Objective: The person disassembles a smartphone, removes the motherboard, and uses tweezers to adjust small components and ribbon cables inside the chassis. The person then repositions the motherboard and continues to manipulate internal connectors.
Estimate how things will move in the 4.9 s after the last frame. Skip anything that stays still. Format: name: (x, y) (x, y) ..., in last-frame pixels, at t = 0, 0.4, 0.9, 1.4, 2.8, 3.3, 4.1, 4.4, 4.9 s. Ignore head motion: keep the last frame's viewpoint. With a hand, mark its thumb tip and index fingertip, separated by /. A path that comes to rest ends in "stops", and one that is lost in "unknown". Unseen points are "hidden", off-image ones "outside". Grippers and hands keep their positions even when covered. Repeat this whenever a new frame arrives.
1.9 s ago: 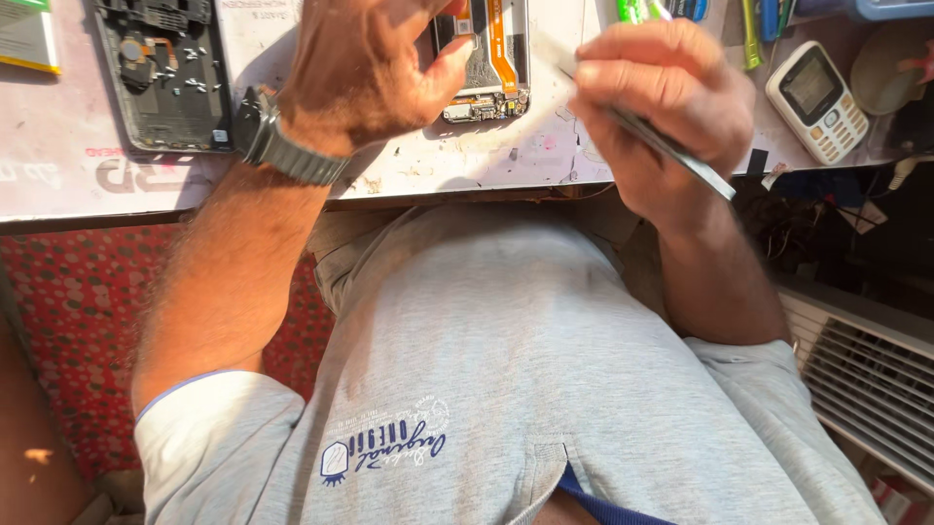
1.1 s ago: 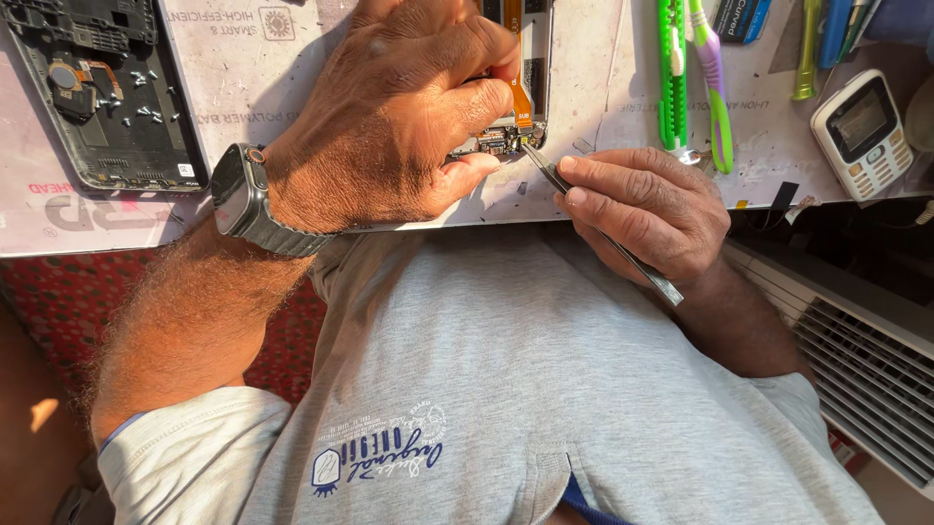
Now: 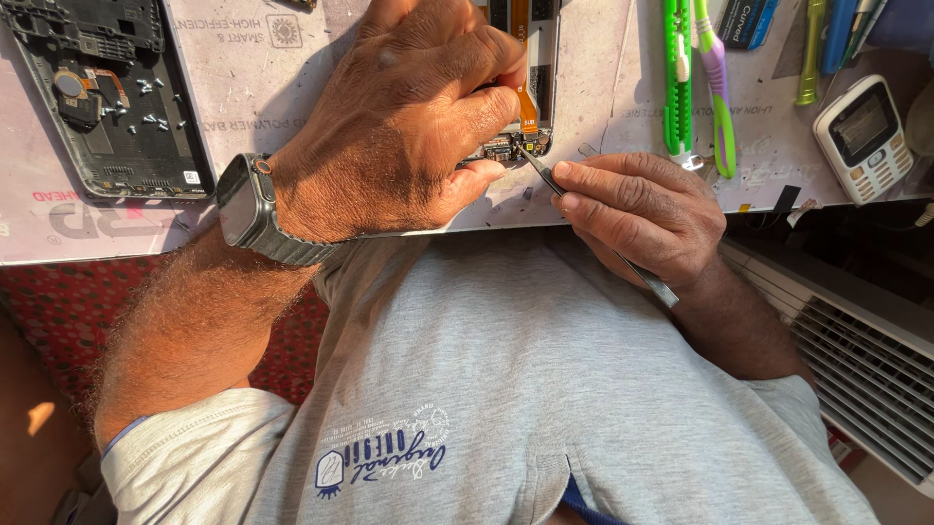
smartphone chassis with orange ribbon cables: (533, 61) (534, 61) (532, 63) (536, 63) (538, 69) (535, 72) (536, 67) (529, 62) (518, 114)
metal tweezers: (601, 227) (601, 229) (608, 229) (605, 229) (585, 239) (592, 239) (662, 230) (688, 226) (709, 210)
left hand: (488, 169)/(500, 117) (490, 170)/(502, 112) (487, 169)/(502, 115) (489, 167)/(499, 116) (507, 154)/(508, 117) (511, 151)/(507, 121) (510, 152)/(508, 122) (505, 148)/(510, 114) (480, 65)/(537, 50)
right hand: (556, 198)/(565, 194) (557, 196)/(568, 191) (563, 198)/(574, 196) (561, 201)/(572, 196) (546, 213)/(560, 210) (553, 207)/(568, 207) (597, 210)/(642, 188) (636, 225)/(666, 191) (657, 226)/(652, 192)

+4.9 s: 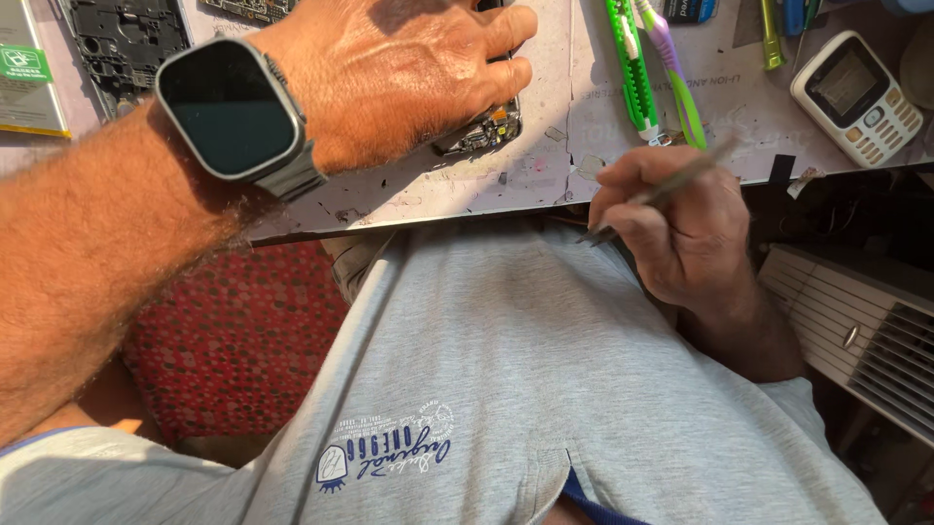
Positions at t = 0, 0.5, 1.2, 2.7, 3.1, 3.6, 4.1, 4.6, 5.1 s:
smartphone chassis with orange ribbon cables: (479, 122) (483, 83) (475, 178) (462, 184) (464, 186) stops
metal tweezers: (660, 190) (582, 99) (551, 56) stops
left hand: (449, 87)/(495, 69) (481, 78)/(500, 31) (480, 147)/(490, 94) (476, 114)/(469, 98) (470, 109)/(465, 104) (473, 116)/(467, 107) (475, 116)/(468, 100) stops
right hand: (612, 208)/(612, 180) (559, 131)/(609, 140) (518, 144)/(527, 59) (498, 146)/(490, 103) (497, 148)/(491, 103) (515, 121)/(520, 88) (520, 121)/(522, 97) stops

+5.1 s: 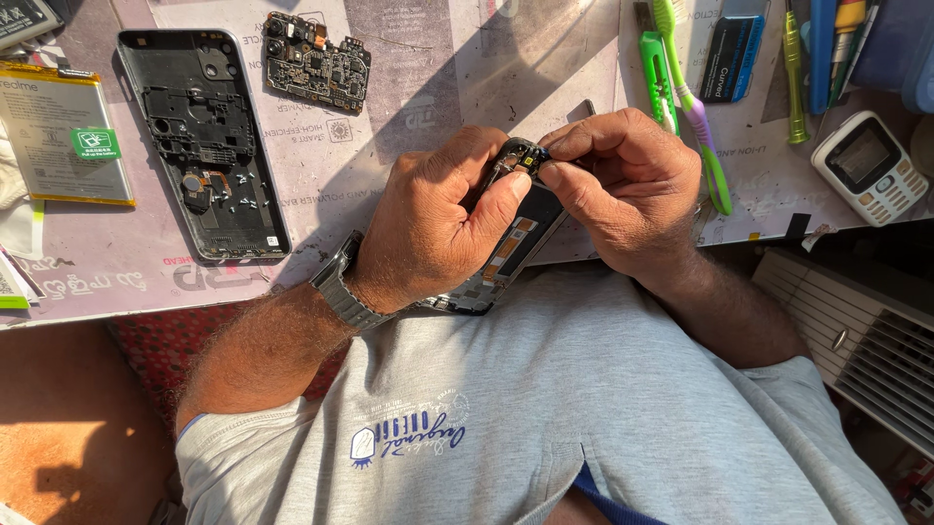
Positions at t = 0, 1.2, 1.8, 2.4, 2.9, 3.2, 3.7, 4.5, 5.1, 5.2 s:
smartphone chassis with orange ribbon cables: (508, 238) (535, 244) (547, 251) (540, 250) stops
left hand: (521, 176)/(512, 153) (549, 191)/(535, 175) (561, 198)/(549, 178) (558, 195)/(547, 162) (552, 180)/(540, 160) (543, 178)/(531, 155) (538, 176)/(528, 155) stops
right hand: (557, 172)/(562, 152) (577, 191)/(591, 170) (587, 192)/(603, 174) (574, 184)/(593, 167) (569, 182)/(584, 166) (569, 193)/(578, 165) (564, 199)/(572, 171) (559, 197)/(567, 171) stops

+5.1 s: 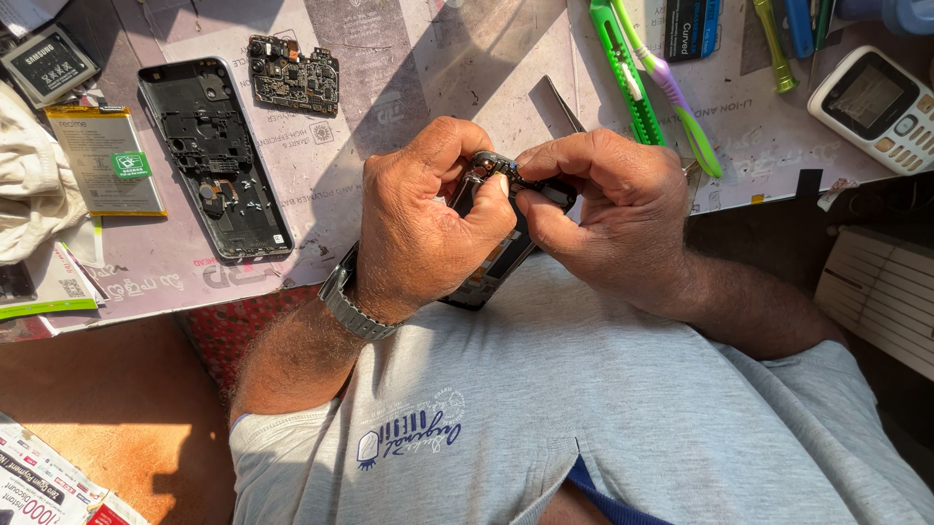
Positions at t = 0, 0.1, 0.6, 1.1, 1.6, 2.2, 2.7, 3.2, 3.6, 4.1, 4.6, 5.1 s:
smartphone chassis with orange ribbon cables: (505, 244) (505, 243) (500, 240) (496, 236) (496, 237) (496, 237) (495, 239) (493, 229) (495, 233) (491, 231) (493, 235) (486, 230)
left hand: (497, 174)/(486, 163) (496, 174)/(486, 163) (495, 174)/(487, 163) (487, 175)/(490, 158) (494, 173)/(490, 158) (497, 172)/(494, 162) (496, 169)/(491, 164) (487, 190)/(498, 149) (490, 168)/(495, 160) (484, 154)/(492, 163) stops
right hand: (523, 197)/(526, 170) (523, 197)/(525, 170) (523, 193)/(526, 167) (524, 189)/(529, 162) (522, 194)/(526, 168) (522, 195)/(528, 170) (520, 191)/(524, 168) (538, 169)/(546, 142) (526, 164)/(533, 143) (525, 164)/(532, 143) (523, 164)/(533, 146) (538, 162)/(520, 132)

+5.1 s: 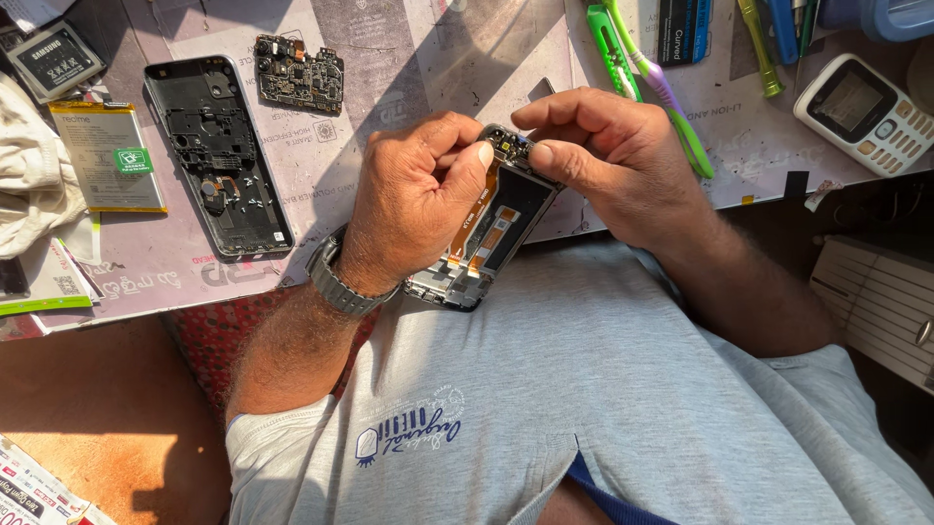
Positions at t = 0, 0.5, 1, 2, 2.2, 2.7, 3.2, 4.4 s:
smartphone chassis with orange ribbon cables: (485, 220) (483, 183) (405, 130) (427, 124) (432, 122) (455, 129) (463, 129) (486, 128)
black motherboard: (299, 76) (299, 76) (299, 76) (299, 76) (299, 76) (299, 76) (299, 76) (331, 44)
left hand: (486, 149)/(491, 152) (297, 118)/(436, 96) (403, 155)/(401, 110) (442, 164)/(437, 116) (441, 166)/(435, 118) (443, 146)/(421, 98) (431, 152)/(407, 117) (458, 182)/(426, 146)
right hand: (534, 154)/(517, 127) (607, 133)/(588, 61) (530, 189)/(546, 85) (518, 172)/(513, 124) (515, 174)/(512, 122) (545, 175)/(550, 137) (531, 161)/(532, 136) (369, 48)/outside

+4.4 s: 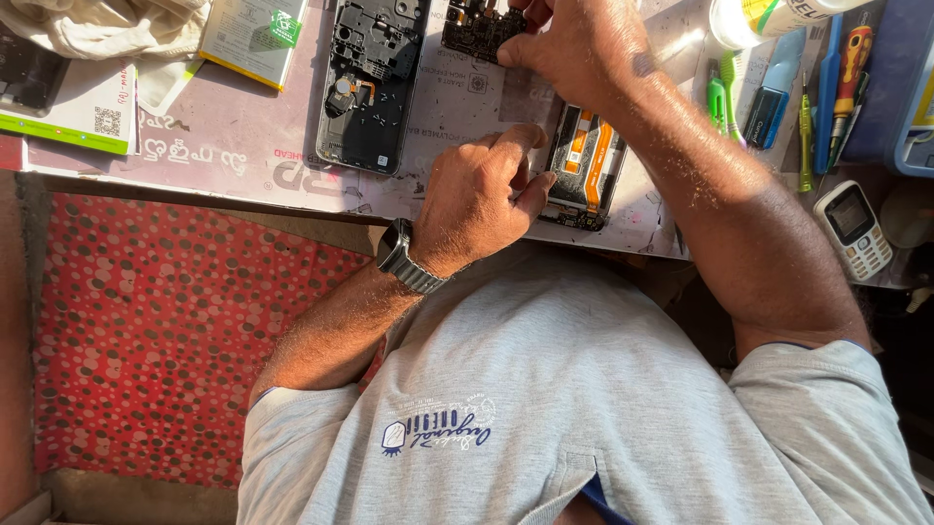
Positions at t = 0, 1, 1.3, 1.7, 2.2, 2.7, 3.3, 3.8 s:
metal tweezers: (662, 141) (662, 141) (662, 141) (662, 141) (662, 141) (662, 141) (687, 169) (691, 134)
black motherboard: (483, 31) (643, 81) (643, 79) (764, 83) (678, 186) (605, 167) (594, 170) (594, 170)
left hand: (549, 183)/(541, 142) (552, 159)/(555, 119) (558, 151)/(558, 108) (550, 154)/(550, 111) (568, 126)/(574, 65) (573, 114)/(563, 82) (542, 126)/(542, 85) (524, 128)/(534, 96)
right hand: (502, 50)/(524, 14) (675, 88)/(676, 87) (672, 82)/(673, 73) (776, 103)/(791, 100) (696, 205)/(704, 186) (625, 180)/(626, 158) (684, 192)/(692, 163) (599, 211)/(634, 164)

